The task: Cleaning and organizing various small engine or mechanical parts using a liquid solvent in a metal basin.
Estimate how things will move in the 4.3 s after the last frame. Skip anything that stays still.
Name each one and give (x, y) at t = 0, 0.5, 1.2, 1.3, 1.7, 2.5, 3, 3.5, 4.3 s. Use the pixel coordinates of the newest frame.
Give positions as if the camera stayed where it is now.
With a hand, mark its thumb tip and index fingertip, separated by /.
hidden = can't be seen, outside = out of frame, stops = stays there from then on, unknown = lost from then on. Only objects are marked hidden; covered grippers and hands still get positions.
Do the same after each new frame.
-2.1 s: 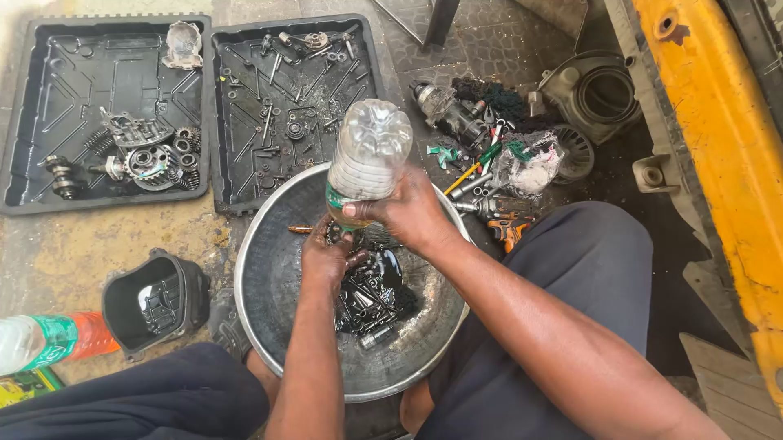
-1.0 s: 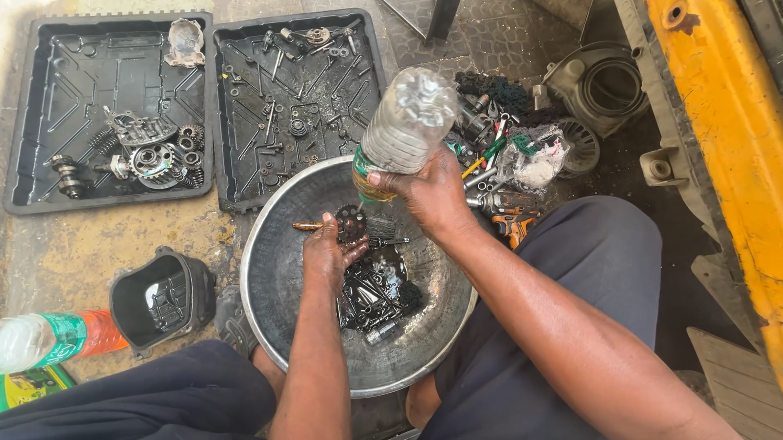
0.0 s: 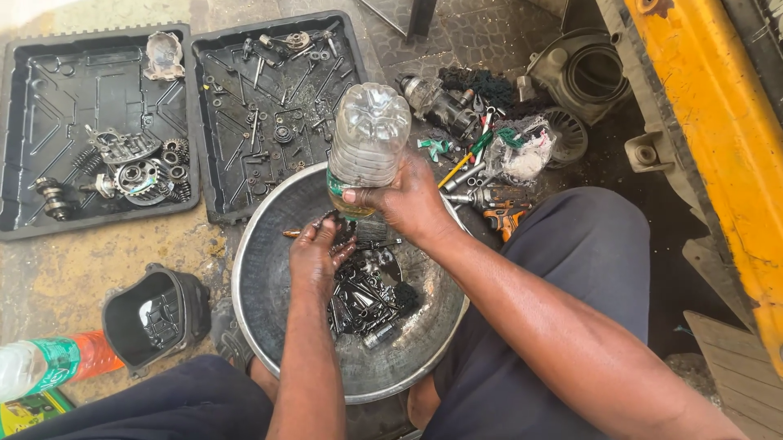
clear plastic bottle with green label and cap: (366, 149) (378, 144) (353, 162) (347, 168) (370, 148) (360, 161) (351, 160) (363, 150) (365, 148)
small metal sprocket with holes: (339, 229) (337, 247) (341, 249) (340, 252) (342, 246) (340, 235) (351, 247) (346, 241) (342, 250)
left hand: (330, 222)/(333, 218) (305, 219)/(327, 232) (298, 218)/(343, 214) (299, 218)/(338, 212) (306, 217)/(345, 215) (359, 243)/(337, 213) (339, 228)/(350, 236) (343, 234)/(345, 222) (294, 213)/(357, 214)
right hand: (345, 199)/(353, 155) (351, 195)/(357, 154) (335, 217)/(337, 176) (333, 225)/(330, 187) (348, 199)/(356, 156) (343, 210)/(350, 162) (338, 219)/(338, 171) (348, 201)/(352, 155) (346, 203)/(346, 164)

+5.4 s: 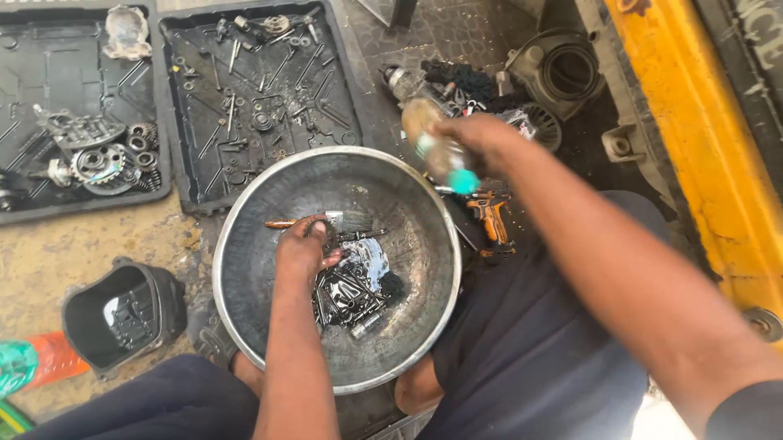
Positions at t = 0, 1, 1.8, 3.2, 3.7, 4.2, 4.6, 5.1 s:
clear plastic bottle with green label and cap: (437, 144) (496, 226) stops
small metal sprocket with holes: (323, 235) (322, 252) (103, 199) hidden hidden hidden hidden hidden
left hand: (322, 224)/(326, 220) (347, 245)/(344, 240) (353, 245)/(355, 249) (323, 269)/(313, 259) (321, 259)/(318, 268) (309, 254)/(304, 245) (305, 236)/(293, 229) (326, 245)/(328, 247)
right hand: (432, 128)/(433, 141) (454, 217)/(460, 193) (163, 185)/(188, 194) (340, 264)/(338, 235) (366, 274)/(368, 239) (366, 320)/(358, 287) (364, 336)/(352, 277) (378, 331)/(359, 296)

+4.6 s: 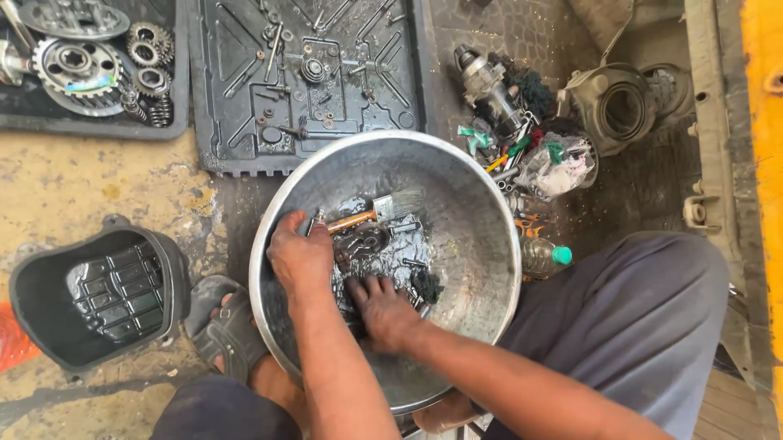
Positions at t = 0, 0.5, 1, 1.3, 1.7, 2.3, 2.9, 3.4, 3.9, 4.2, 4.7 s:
handful of long metal bolts: hidden hidden hidden hidden hidden hidden (381, 324) (392, 301) (377, 300) (371, 300) (339, 297)
left hand: (318, 224)/(300, 212) (343, 240)/(341, 241) (338, 328)/(340, 325) (335, 329)/(334, 319) (331, 341)/(321, 330) (339, 340)/(334, 336) (394, 321)/(385, 312) (381, 265)/(399, 266) (355, 263)/(383, 272) (358, 270)/(364, 275) (329, 280)/(296, 265)
right hand: (365, 350)/(355, 278) (387, 348)/(365, 303) (403, 312)/(395, 301) (406, 294)/(387, 280) (383, 335)/(357, 326) (387, 348)/(382, 335) (415, 317)/(419, 311) (410, 333)/(408, 321) (404, 291)/(396, 274) (400, 308)/(400, 292) (424, 277)/(430, 256)

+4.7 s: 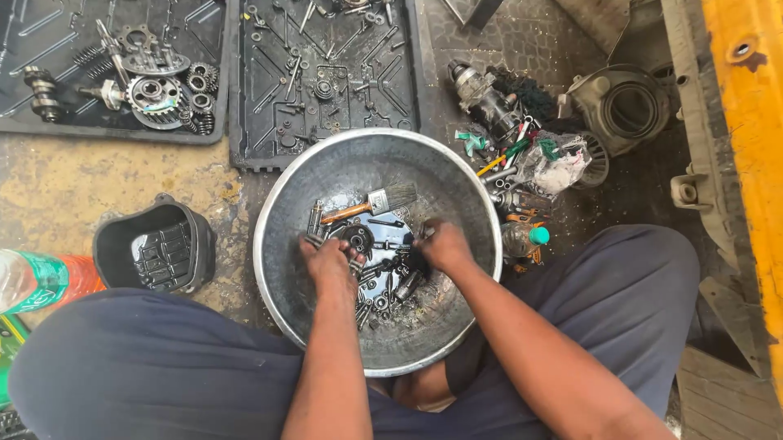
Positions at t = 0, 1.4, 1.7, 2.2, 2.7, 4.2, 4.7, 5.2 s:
handful of long metal bolts: (343, 257) (331, 263) (334, 256) (342, 256) (333, 260) (345, 278) (345, 276) (342, 271)
left hand: (334, 241)/(311, 230) (318, 230)/(320, 237) (323, 237)/(326, 238) (336, 238)/(327, 234) (319, 232)/(321, 237) (323, 238)/(332, 248) (341, 247)/(335, 246) (333, 234)/(333, 245)
right hand: (416, 247)/(423, 231) (374, 315)/(351, 297) (367, 310)/(364, 304) (374, 314)/(377, 313) (372, 281)/(377, 273) (384, 228)/(380, 224) (396, 230)/(398, 209) (419, 291)/(418, 281)

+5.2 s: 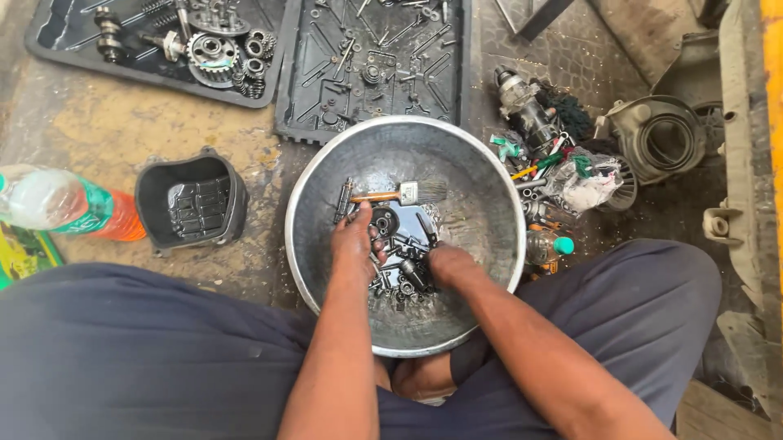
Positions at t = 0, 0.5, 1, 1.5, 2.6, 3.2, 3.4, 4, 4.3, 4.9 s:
handful of long metal bolts: (371, 242) (370, 233) (368, 237) (361, 238) (314, 229) (325, 236) (321, 233) (326, 225) stops
left hand: (368, 204)/(366, 215) (380, 206)/(369, 214) (370, 212)/(357, 215) (361, 218)/(347, 215) (333, 217)/(323, 219) (348, 229)/(333, 229) (338, 224)/(326, 229) (341, 218)/(332, 221) (341, 214)/(332, 220) (341, 208)/(334, 216)
right hand: (437, 277)/(436, 268) (405, 288)/(423, 272) (400, 278)/(396, 271) (412, 273)/(406, 273) (398, 242)/(379, 226) (392, 258)/(401, 252) (356, 257)/(355, 237) (367, 281)/(370, 281) (364, 251)/(370, 248) (383, 224)/(368, 216)

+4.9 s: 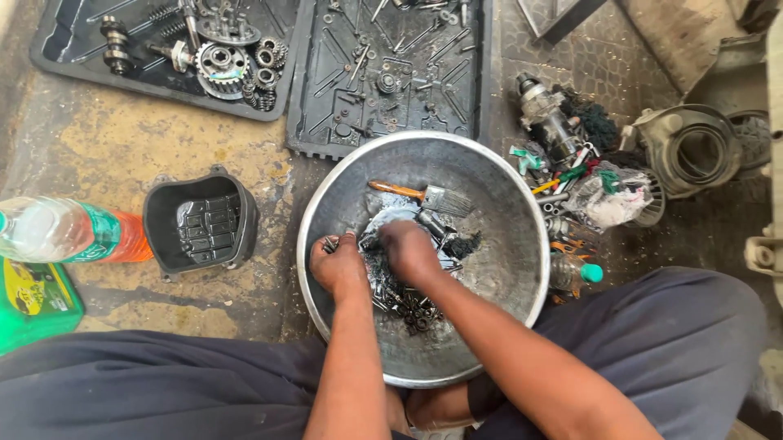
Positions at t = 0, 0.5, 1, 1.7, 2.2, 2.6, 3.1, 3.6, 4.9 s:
handful of long metal bolts: (330, 246) (405, 248) (410, 258) (388, 251) (409, 285) (397, 278) (414, 288) (398, 272) (412, 264)
left hand: (350, 232)/(343, 240) (423, 243)/(420, 245) (432, 267)/(422, 258) (417, 247)/(406, 256) (409, 265)/(400, 245) (380, 233)/(398, 250) (421, 251)/(419, 252) (413, 261)/(410, 267) (434, 269)/(429, 270)
right hand: (393, 247)/(378, 239) (452, 241)/(443, 235) (443, 262)/(438, 251) (422, 267)/(416, 258) (436, 246)/(425, 229) (429, 242)/(436, 252) (423, 230)/(418, 230) (440, 259)/(438, 249) (427, 253)/(428, 237)

